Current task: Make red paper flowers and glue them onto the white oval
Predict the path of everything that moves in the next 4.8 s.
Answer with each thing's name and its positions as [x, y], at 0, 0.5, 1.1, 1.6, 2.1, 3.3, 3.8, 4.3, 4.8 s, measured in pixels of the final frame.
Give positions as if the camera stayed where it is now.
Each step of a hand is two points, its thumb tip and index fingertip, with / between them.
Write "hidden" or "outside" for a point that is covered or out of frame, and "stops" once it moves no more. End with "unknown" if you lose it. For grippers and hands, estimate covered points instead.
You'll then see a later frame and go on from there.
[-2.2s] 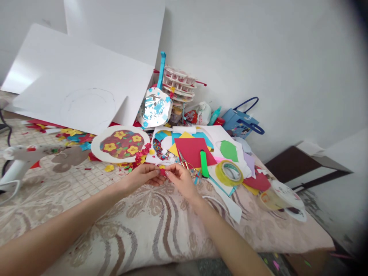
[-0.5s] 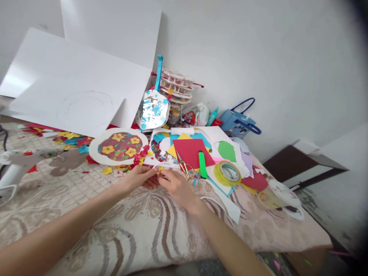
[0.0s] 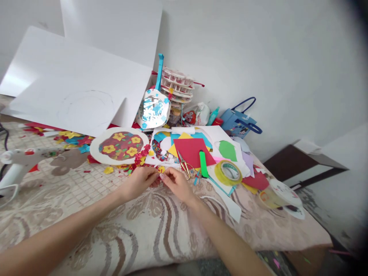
left hand: [163, 174]/[160, 184] [164, 174]/[157, 181] [162, 169]/[162, 176] [164, 176]/[161, 180] [163, 175]/[160, 180] [164, 175]/[160, 179] [165, 176]/[162, 180] stops
right hand: [162, 176]/[163, 180] [163, 174]/[164, 180] [165, 175]/[165, 173] [168, 175]/[166, 169] [169, 177]/[163, 176] [165, 176]/[164, 177] [164, 174]/[166, 176] [164, 175]/[167, 175] [163, 174]/[166, 178]

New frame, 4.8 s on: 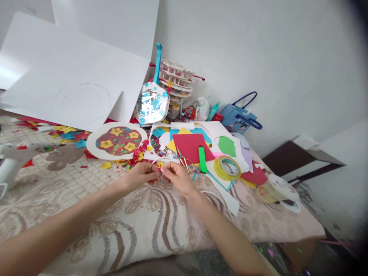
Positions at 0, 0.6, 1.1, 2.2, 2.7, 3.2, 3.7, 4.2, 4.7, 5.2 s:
left hand: [164, 175]/[160, 178] [163, 171]/[158, 179] [162, 166]/[159, 175] [162, 170]/[161, 175] [164, 172]/[161, 178] [165, 172]/[161, 179] [165, 175]/[161, 179] [165, 174]/[161, 177] [162, 172]/[162, 174] [165, 172]/[162, 177]
right hand: [161, 169]/[165, 174] [161, 171]/[163, 175] [162, 169]/[165, 173] [163, 168]/[164, 171] [164, 168]/[165, 170] [164, 168]/[165, 170] [164, 168]/[164, 170] [164, 167]/[165, 166] [165, 167]/[166, 169] [165, 167]/[166, 170]

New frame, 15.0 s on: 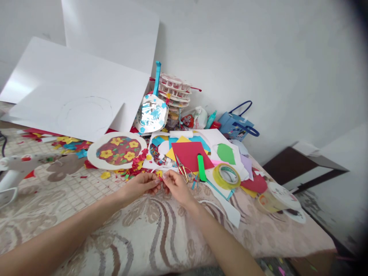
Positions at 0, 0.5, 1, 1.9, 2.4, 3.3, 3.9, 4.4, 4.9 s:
small red paper piece: [162, 179] [159, 179] [157, 179] [161, 180] [160, 178] [155, 172] stops
gold-handled scissors: [181, 168] [181, 168] [181, 167] [169, 170] [173, 170] [162, 184] stops
left hand: [162, 181]/[160, 186] [163, 183]/[158, 186] [161, 179]/[157, 182] [164, 183]/[160, 187] [161, 179]/[158, 183] [157, 172]/[154, 174] stops
right hand: [163, 176]/[164, 183] [161, 176]/[163, 182] [182, 174]/[185, 170] [162, 179]/[164, 181] [167, 174]/[166, 180] [157, 192]/[166, 196] [157, 191]/[166, 197] stops

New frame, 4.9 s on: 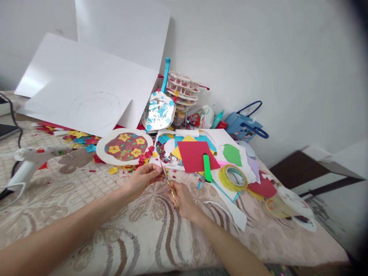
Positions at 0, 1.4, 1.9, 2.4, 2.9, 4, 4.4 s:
gold-handled scissors: [168, 182] [169, 185] [172, 185] [173, 186] [173, 183] [179, 170] [177, 186]
right hand: [165, 186]/[170, 197] [166, 191]/[171, 199] [173, 189]/[178, 199] [169, 192]/[179, 199] [170, 189]/[175, 197] [175, 181]/[171, 181] [177, 191]/[180, 200]

